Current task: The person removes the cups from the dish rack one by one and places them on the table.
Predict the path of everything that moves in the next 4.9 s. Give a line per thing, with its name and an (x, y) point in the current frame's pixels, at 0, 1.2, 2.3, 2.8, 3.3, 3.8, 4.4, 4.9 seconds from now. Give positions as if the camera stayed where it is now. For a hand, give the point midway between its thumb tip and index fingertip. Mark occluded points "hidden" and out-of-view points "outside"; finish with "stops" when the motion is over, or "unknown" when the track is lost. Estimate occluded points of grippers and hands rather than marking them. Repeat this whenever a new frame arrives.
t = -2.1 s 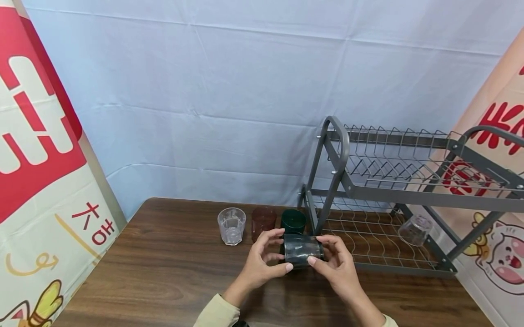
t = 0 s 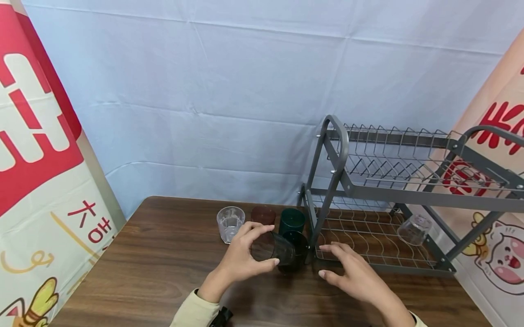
smoky gray glass cup: (274, 248) (262, 245) (265, 250) stops
right hand: (325, 258) (348, 247) (366, 234) (376, 228) (386, 227) (396, 225) (408, 218) (413, 217)

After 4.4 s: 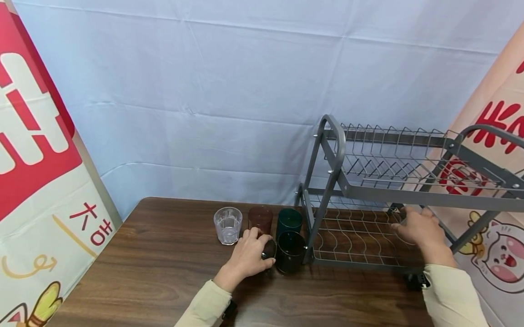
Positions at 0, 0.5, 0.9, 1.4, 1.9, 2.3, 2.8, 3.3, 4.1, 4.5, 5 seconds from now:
clear faceted glass cup: (411, 228) (409, 228) (409, 229) (410, 228) (405, 230) (400, 231) (390, 234) (378, 240) (358, 248) (349, 250) (342, 249)
left hand: (279, 248) (278, 248) (280, 247) (280, 248) (279, 245) (279, 248) (272, 250) (265, 250) (263, 255) (269, 254) (279, 252)

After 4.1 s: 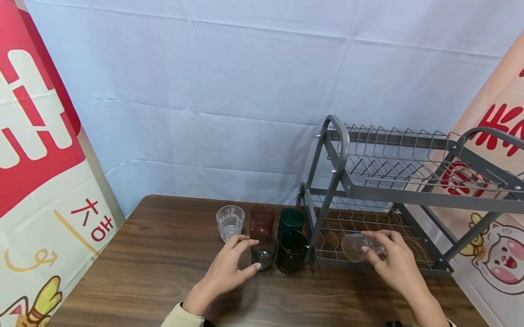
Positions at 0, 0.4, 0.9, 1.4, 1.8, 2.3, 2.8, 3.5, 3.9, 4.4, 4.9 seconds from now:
clear faceted glass cup: (361, 247) (352, 249) (345, 248) (332, 248) (321, 247) (313, 253) (306, 256) (299, 259) (286, 264) (265, 265) (249, 263)
left hand: (266, 254) (272, 253) (281, 251) (292, 253) (297, 251) (303, 252) (303, 257) (296, 258) (288, 261) (274, 261) (261, 259)
right hand: (369, 241) (362, 244) (356, 243) (346, 245) (337, 244) (331, 248) (324, 250) (322, 252) (320, 266) (320, 276) (319, 274)

